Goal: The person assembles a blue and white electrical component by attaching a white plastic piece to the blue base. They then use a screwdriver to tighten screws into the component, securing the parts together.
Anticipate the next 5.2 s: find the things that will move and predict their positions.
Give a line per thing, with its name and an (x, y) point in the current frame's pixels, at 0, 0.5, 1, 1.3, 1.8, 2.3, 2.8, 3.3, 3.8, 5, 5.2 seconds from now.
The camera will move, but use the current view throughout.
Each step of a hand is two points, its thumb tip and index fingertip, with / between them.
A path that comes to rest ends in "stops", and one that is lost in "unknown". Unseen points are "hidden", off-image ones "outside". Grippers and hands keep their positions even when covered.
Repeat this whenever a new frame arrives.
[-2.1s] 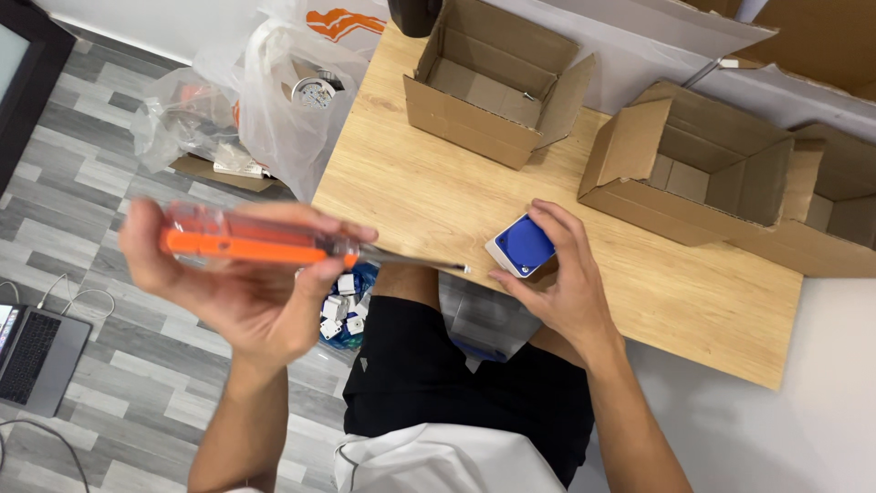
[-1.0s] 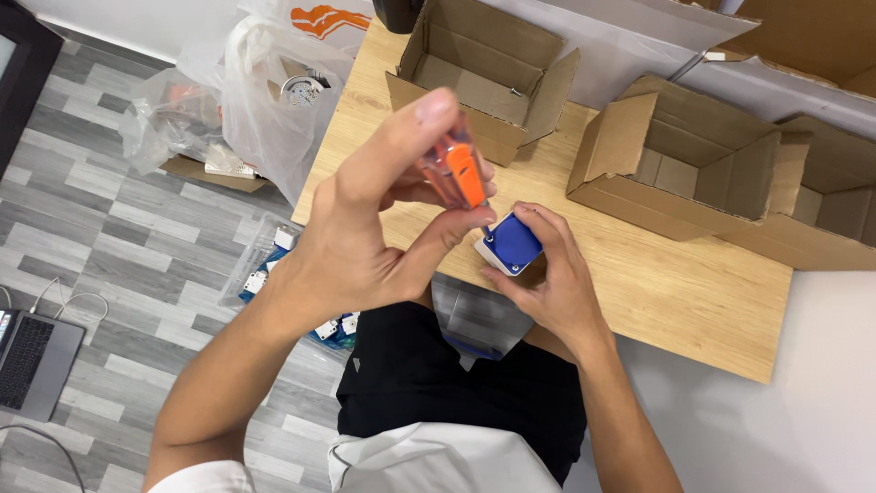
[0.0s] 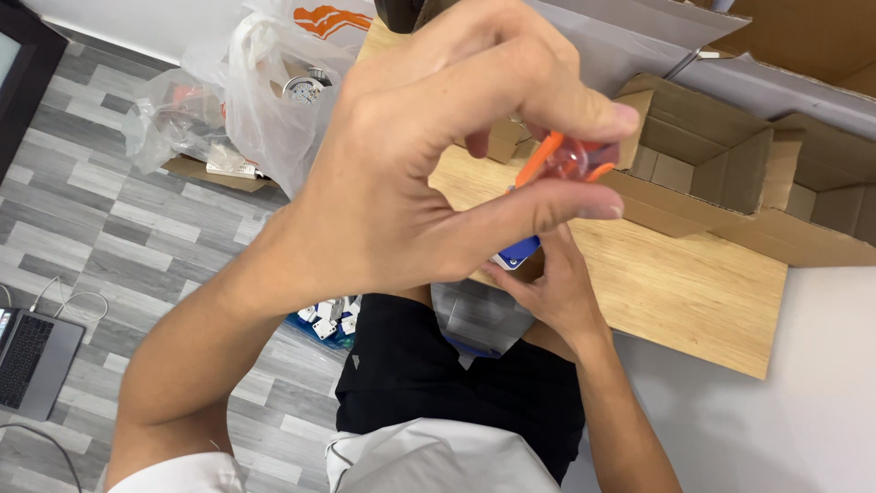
orange-handled screwdriver: (558, 167) (550, 166) (557, 149) (551, 149) (543, 148) (551, 119) (547, 146) (562, 160) (576, 132) (575, 145) (564, 149)
left hand: (627, 190)/(620, 130) (588, 181)/(613, 145) (552, 124)/(628, 83) (610, 191)/(622, 112) (533, 108)/(616, 83) (560, 123)/(612, 86) (606, 173)/(617, 106) (546, 122)/(626, 87) (582, 147)/(620, 77) (554, 133)/(624, 72) (622, 192)/(624, 75)
right hand: (481, 262)/(516, 187) (485, 269)/(520, 214) (482, 268)/(515, 208) (483, 267)/(516, 204) (482, 268)/(514, 207) (482, 270)/(515, 207) (483, 267)/(510, 211) (480, 271)/(516, 210) (481, 270)/(514, 207) (483, 271)/(517, 211) (486, 265)/(518, 201)

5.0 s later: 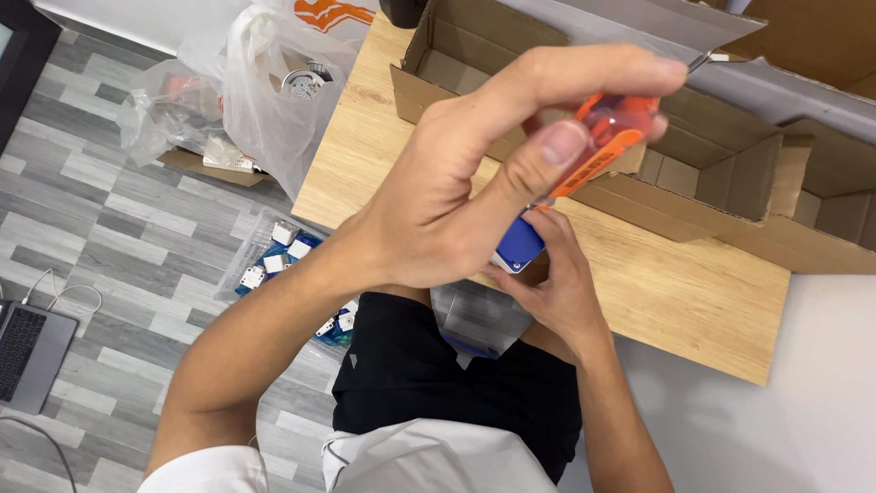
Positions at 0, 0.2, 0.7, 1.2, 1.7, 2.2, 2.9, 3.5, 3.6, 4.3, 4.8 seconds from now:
orange-handled screwdriver: (597, 151) (582, 153) (588, 154) (599, 142) (586, 149) (589, 150) (584, 155) (569, 149) (575, 147) (578, 147) (590, 148)
left hand: (576, 138)/(650, 75) (641, 199)/(650, 78) (566, 132)/(651, 79) (627, 164)/(652, 62) (639, 202)/(657, 68) (608, 169)/(662, 74) (636, 205)/(655, 74) (623, 189)/(645, 61) (628, 183)/(643, 62) (627, 196)/(634, 67) (572, 155)/(647, 85)

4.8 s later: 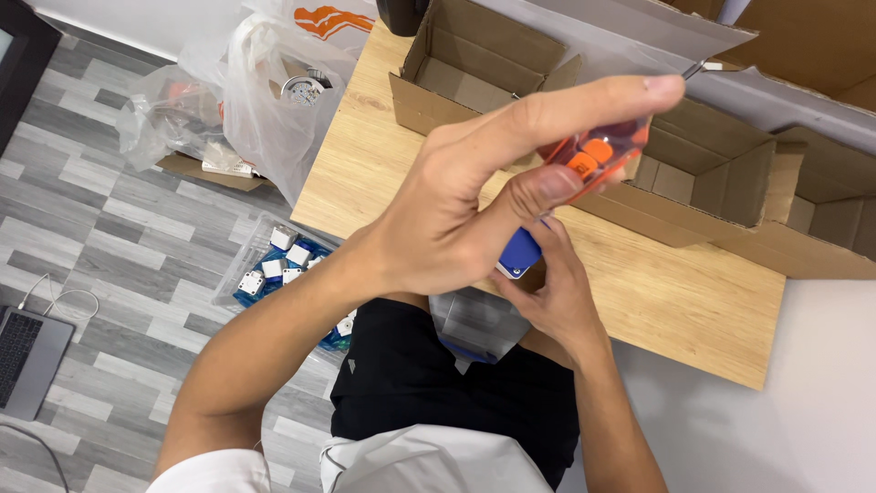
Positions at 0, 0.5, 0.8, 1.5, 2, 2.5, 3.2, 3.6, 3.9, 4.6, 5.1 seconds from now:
orange-handled screwdriver: (586, 157) (587, 210) (589, 215) (473, 14) outside (516, 33) (350, 210) (396, 284) (412, 307) (428, 317) (425, 314)
small silver screw: hidden (495, 254) (511, 262) (492, 261) stops
small silver screw: hidden hidden hidden hidden hidden (565, 90) (559, 217) (576, 308) (571, 339) (564, 356) (556, 351)
left hand: (568, 165)/(640, 97) (591, 180)/(676, 189) (591, 181)/(646, 208) outside outside (520, 39)/outside (276, 224)/(224, 190) (339, 288)/(299, 257) (360, 306)/(328, 277) (386, 309)/(364, 286) (392, 306)/(366, 286)
right hand: (489, 271)/(516, 217) (497, 275)/(508, 255) (497, 275)/(505, 248) (504, 282)/(507, 223) (502, 282)/(524, 207) (503, 283)/(524, 210) (562, 280)/(581, 219) (565, 325)/(573, 299) (571, 345)/(570, 335) (563, 353)/(563, 349) (547, 353)/(554, 351)

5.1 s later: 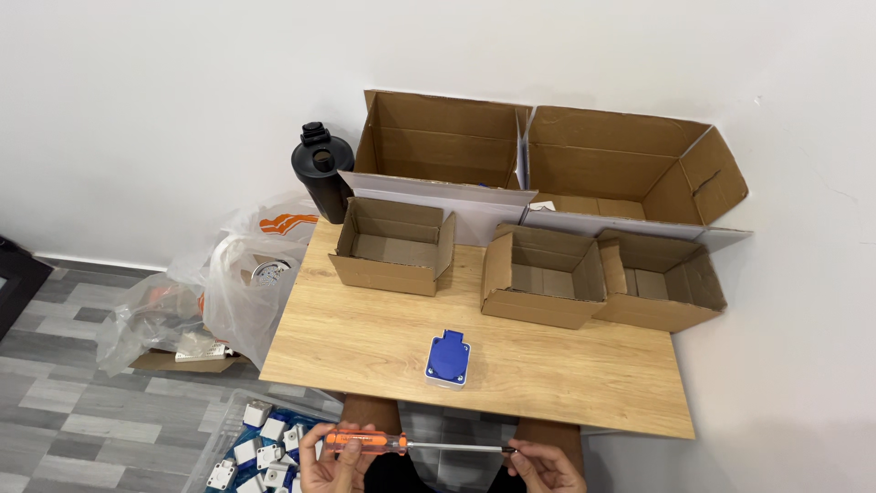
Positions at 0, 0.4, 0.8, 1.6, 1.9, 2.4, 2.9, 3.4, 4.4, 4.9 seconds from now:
orange-handled screwdriver: (390, 444) (390, 445) (392, 446) (377, 462) (356, 466) (195, 455) (165, 388) (320, 315) (412, 294) (429, 290)
small silver screw: (430, 371) (430, 371) (430, 371) (430, 371) (430, 371) (430, 371) (448, 371) (457, 373) stops
small silver screw: (516, 449) (512, 455) (512, 458) hidden hidden (380, 410) (375, 355) (406, 350) (422, 350) (424, 353)
left hand: (357, 441)/(332, 428) (357, 443)/(333, 428) (360, 445)/(335, 430) (374, 456)/(308, 428) (353, 458)/(288, 434) (195, 447)/(72, 463) (224, 367)/(66, 370) (357, 327)/(264, 278) (443, 317)/(412, 255) (456, 317)/(427, 247)
right hand: (513, 456)/(518, 452) (511, 462)/(512, 460) (507, 463)/(513, 462) (487, 485)/(495, 484) outside/(469, 486) (454, 418)/(488, 361) (433, 380)/(452, 336) (443, 380)/(451, 335) stops

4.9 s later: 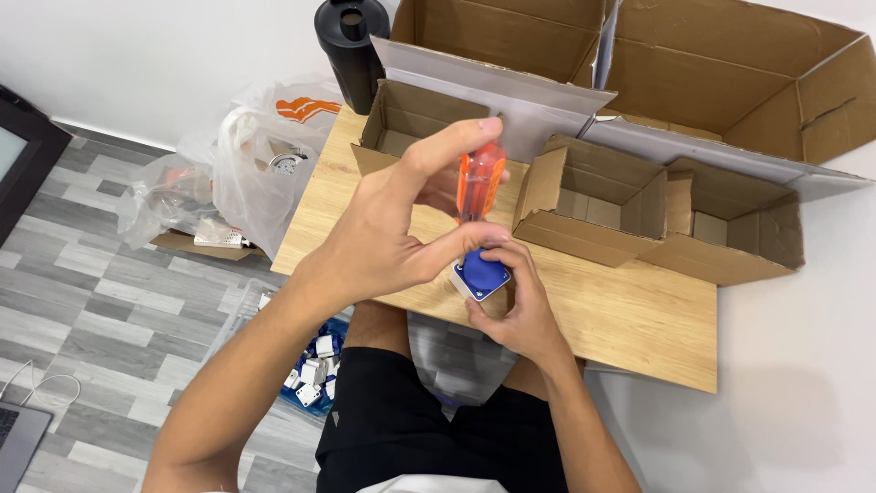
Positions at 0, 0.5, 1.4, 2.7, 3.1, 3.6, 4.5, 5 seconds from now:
orange-handled screwdriver: (476, 192) (481, 175) (476, 174) (483, 179) (480, 189) (481, 191) (494, 180) (496, 178)
left hand: (503, 232)/(484, 133) (533, 179)/(504, 133) (518, 183)/(514, 124) (507, 185)/(510, 139) (469, 170)/(509, 131) (469, 172)/(501, 127) (525, 209)/(508, 117) (502, 200)/(502, 123)

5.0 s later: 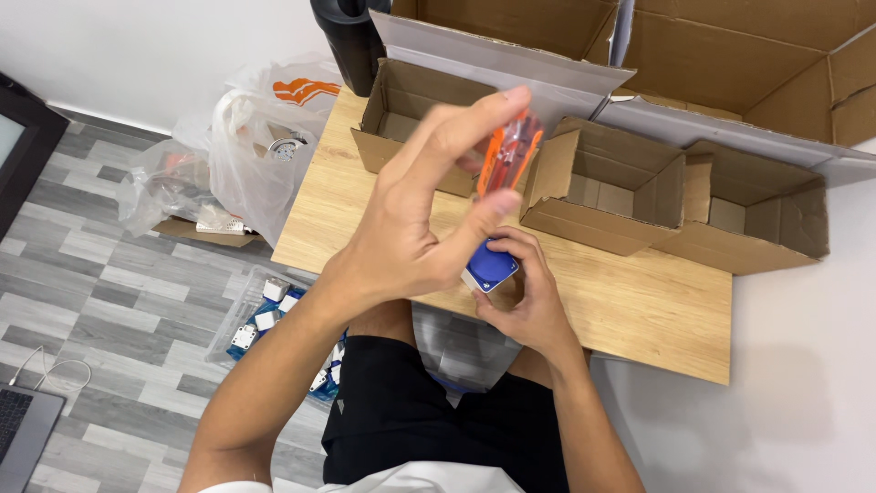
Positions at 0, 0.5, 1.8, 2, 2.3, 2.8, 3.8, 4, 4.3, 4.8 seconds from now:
orange-handled screwdriver: (504, 168) (497, 175) (500, 173) (502, 176) (503, 180) (489, 180) (484, 178) (486, 174) (490, 175) (505, 176)
left hand: (510, 191)/(511, 107) (490, 180)/(506, 105) (493, 181)/(510, 116) (484, 179)/(512, 116) (533, 213)/(519, 121) (470, 175)/(501, 112) (515, 205)/(502, 111) (524, 197)/(505, 108) (479, 181)/(493, 109) (517, 198)/(506, 125)

